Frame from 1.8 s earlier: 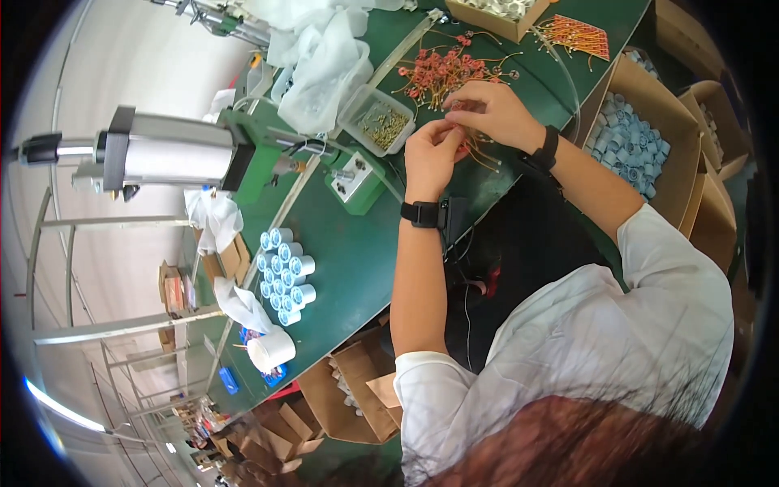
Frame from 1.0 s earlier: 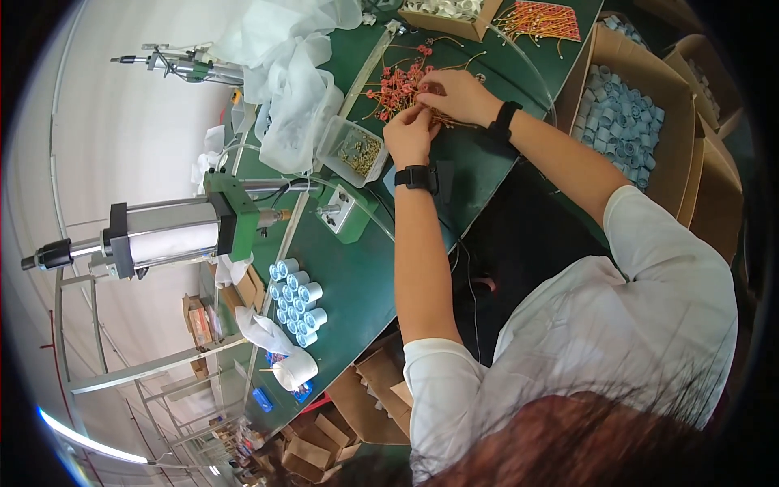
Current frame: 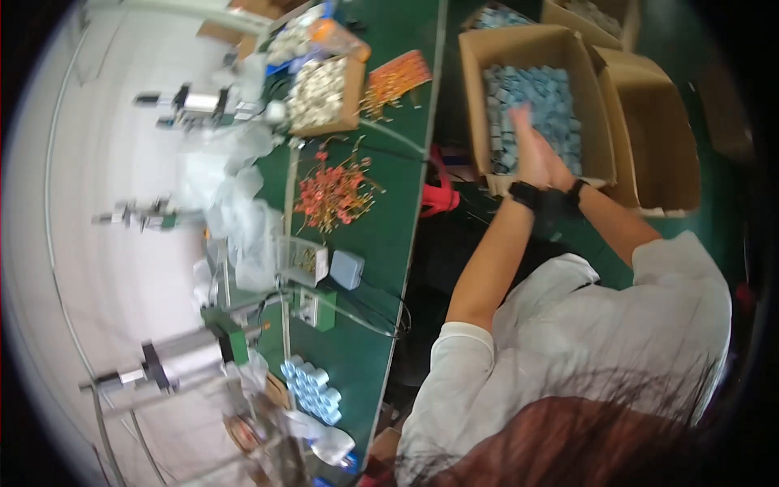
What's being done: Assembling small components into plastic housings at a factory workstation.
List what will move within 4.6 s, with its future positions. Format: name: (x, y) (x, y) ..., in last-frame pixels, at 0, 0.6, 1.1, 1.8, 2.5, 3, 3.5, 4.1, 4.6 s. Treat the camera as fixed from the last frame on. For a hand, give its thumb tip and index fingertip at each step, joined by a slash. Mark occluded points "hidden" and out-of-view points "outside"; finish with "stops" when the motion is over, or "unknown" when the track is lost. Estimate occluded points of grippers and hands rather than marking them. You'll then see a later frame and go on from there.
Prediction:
light blue plastic housing: hidden hidden (292, 390) (292, 390) (292, 390) (292, 390) (292, 390) (298, 381) (301, 364)
light blue plastic housing: hidden hidden (326, 402) (326, 402) (326, 402) (332, 393) (342, 387) (349, 383) (349, 383)
light blue plastic housing: hidden hidden (315, 381) (315, 381) (315, 381) (320, 372) (325, 363) stops
light blue plastic housing: hidden hidden (302, 375) (302, 375) (302, 375) (306, 364) (307, 349) (302, 342) (302, 342)
light blue plastic housing: hidden hidden hidden (313, 397) hidden hidden (322, 377) (316, 375) (316, 375)
light blue plastic housing: hidden hidden hidden (315, 388) (315, 388) (316, 378) (314, 365) (309, 358) (309, 358)
light blue plastic housing: hidden hidden hidden (302, 397) (313, 395) (301, 385) (306, 375) stops
light blue plastic housing: hidden hidden hidden (301, 387) (301, 387) (301, 375) (300, 361) stops
light blue plastic housing: hidden hidden (286, 374) (286, 374) (286, 374) (286, 374) (286, 374) (290, 371) (305, 370)
left hand: (541, 123)/(545, 109) (432, 188)/(443, 166) (360, 409)/(352, 414) (348, 392)/(319, 408) (304, 395)/(297, 398) (310, 384)/(307, 381) (316, 372)/(313, 370) (284, 371)/(277, 371) (303, 358)/(298, 357)
right hand: (527, 150)/(514, 129) (492, 133)/(488, 125) (334, 183)/(331, 171) (341, 150)/(339, 145) (375, 180)/(368, 172) (379, 193)/(374, 185) unknown

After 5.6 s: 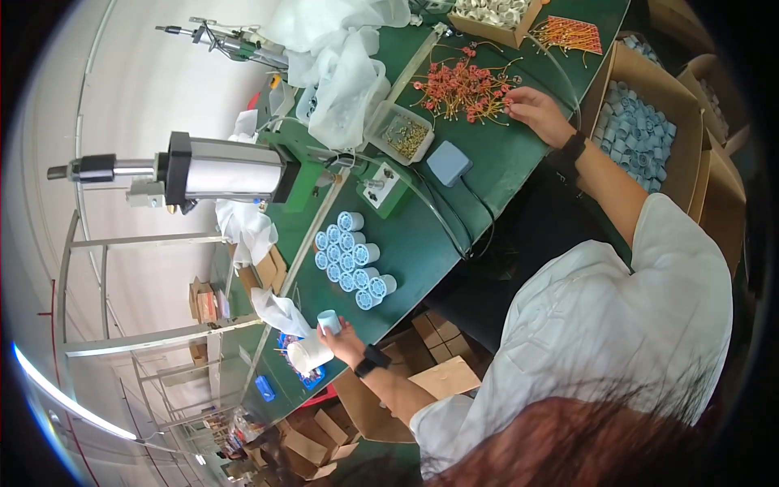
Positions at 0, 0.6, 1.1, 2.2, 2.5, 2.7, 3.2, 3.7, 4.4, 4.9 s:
light blue plastic housing: (329, 323) (430, 276) (457, 260) (473, 277) (469, 276) (466, 278) (473, 272) (483, 269) (487, 257) (490, 242)
red component with orange wires: (506, 100) (500, 86) (484, 222) (483, 233) (491, 242) (491, 269) (487, 267) (484, 266) hidden hidden
left hand: (330, 322)/(323, 319) (429, 290)/(424, 265) (467, 266)/(456, 225) (497, 280)/(473, 246) (490, 274)/(457, 265) (486, 276)/(452, 271) (488, 274)/(459, 265) (498, 271)/(472, 259) (500, 262)/(478, 247) (503, 248)/(483, 231)
right hand: (514, 106)/(506, 95) (509, 93)/(502, 84) (499, 226)/(484, 217) (492, 235)/(486, 225) (503, 245)/(495, 231) (506, 270)/(496, 257) (499, 271)/(494, 260) (492, 271)/(490, 262) (497, 260)/(499, 249) (503, 211)/(503, 206)

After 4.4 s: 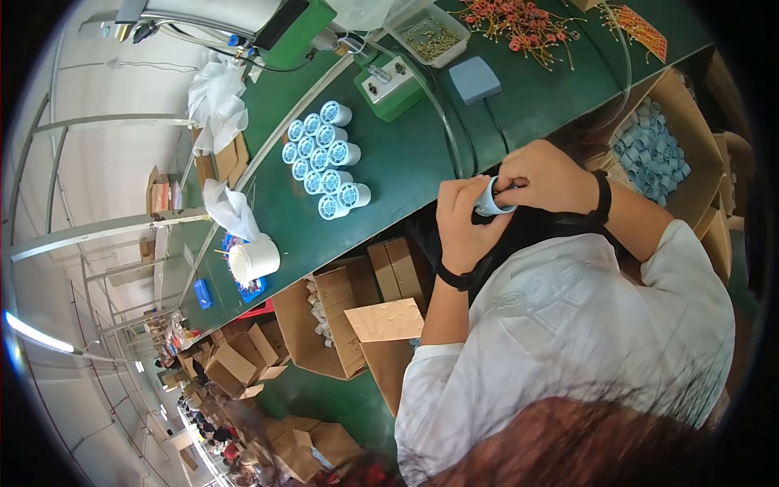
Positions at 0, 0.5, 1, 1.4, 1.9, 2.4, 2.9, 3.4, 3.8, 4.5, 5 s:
light blue plastic housing: (493, 197) (500, 183) (322, 99) (341, 73) (349, 72) (358, 71) stops
left hand: (503, 208)/(485, 181) (510, 194)/(494, 166) (329, 102)/(324, 100) (328, 82)/(339, 80) (366, 79)/(330, 76) (404, 167)/(399, 162) (411, 167)/(409, 165) (411, 161)/(409, 162) stops
right hand: (504, 204)/(509, 193) (517, 154)/(519, 149) (536, 73)/(535, 88) (531, 79)/(532, 91) (526, 85)/(527, 94) (487, 101)/(485, 91) (477, 94)/(484, 88) (434, 45)/(439, 33) (422, 41)/(428, 31) (362, 57)/(364, 44) (361, 59)/(361, 45)

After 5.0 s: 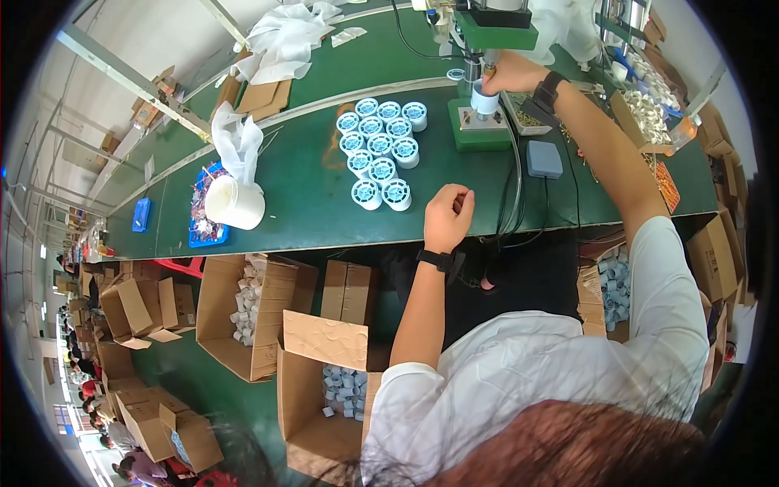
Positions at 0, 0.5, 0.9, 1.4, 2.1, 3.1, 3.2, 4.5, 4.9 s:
light blue plastic housing: (484, 97) (484, 97) (484, 97) (484, 97) (422, 209) hidden hidden hidden hidden
left hand: (471, 194)/(467, 196) (468, 194)/(463, 196) (467, 196)/(463, 197) (481, 135)/(456, 110) (433, 213)/(401, 197) (375, 337)/(340, 332) (394, 322)/(360, 311) (365, 292)/(377, 273) (391, 283)/(389, 276)
right hand: (487, 90)/(492, 80) (510, 96)/(507, 89) (543, 138)/(532, 134) (531, 133)/(521, 123) (593, 166)/(586, 155) (394, 272)/(388, 274) (365, 284)/(361, 297) (396, 334)/(365, 319) (522, 276)/(518, 257)

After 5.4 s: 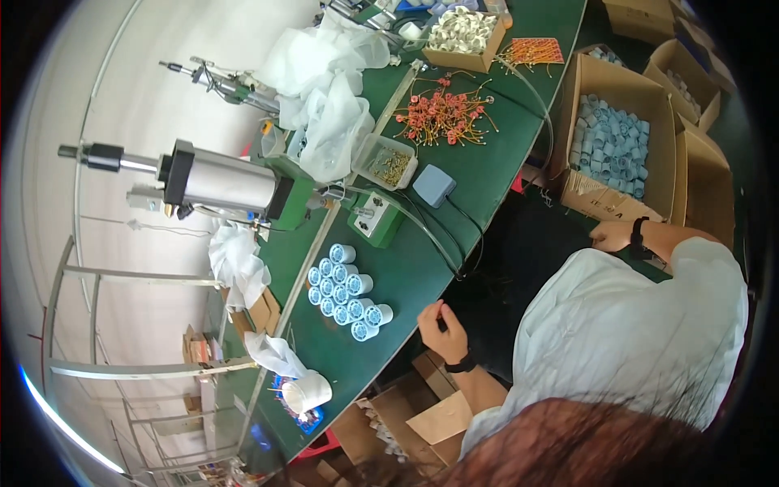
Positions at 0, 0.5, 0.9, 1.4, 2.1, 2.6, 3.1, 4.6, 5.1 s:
left hand: (443, 306)/(441, 303) (460, 321)/(457, 317) (465, 325)/(462, 320) (464, 330)/(461, 323) (451, 337)/(451, 326) (465, 330)/(465, 322) (470, 323)/(469, 317) (395, 321)/(358, 342) (393, 319)/(361, 329)
right hand: (597, 250)/(600, 251) (582, 243)/(584, 247) (597, 243)/(601, 249) (590, 238)/(595, 240) (571, 241)/(566, 234) (581, 244)/(573, 239) (593, 242)/(584, 240) (459, 130)/(448, 128) (481, 96)/(472, 95)

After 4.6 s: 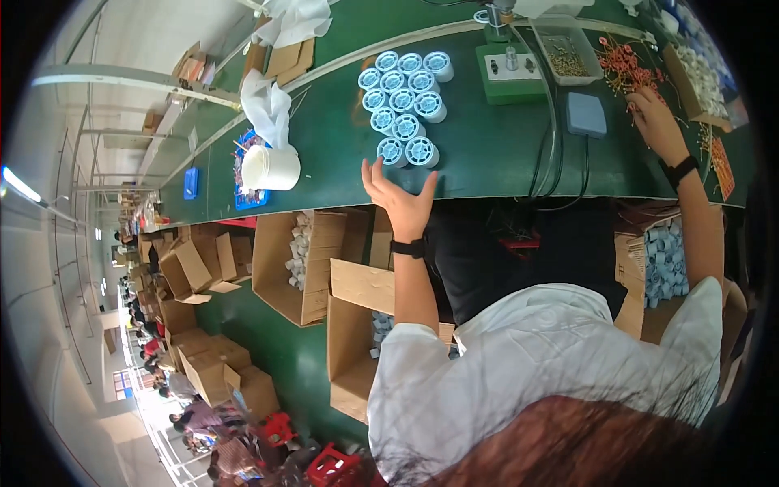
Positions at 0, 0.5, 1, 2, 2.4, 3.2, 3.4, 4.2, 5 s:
light blue plastic housing: (391, 152) (402, 158) (411, 213) (544, 226) (515, 223) (541, 232) (547, 236) (546, 229) (462, 52)
red component with orange wires: hidden hidden (649, 120) (599, 200) (598, 213) (560, 232) (556, 234) hidden hidden
left hand: (427, 173)/(376, 160) (422, 167)/(385, 149) (431, 222)/(409, 193) (560, 245)/(547, 173) (537, 232)/(519, 199) (548, 239)/(545, 207) (553, 242)/(555, 213) (551, 236)/(554, 206) (459, 46)/(463, 52)
right hand: (638, 112)/(632, 99) (674, 124)/(666, 111) (657, 135)/(653, 119) (602, 216)/(603, 203) (602, 222)/(603, 208) (568, 245)/(575, 233) (556, 245)/(564, 234) (555, 237)/(559, 230) (611, 157)/(608, 158)

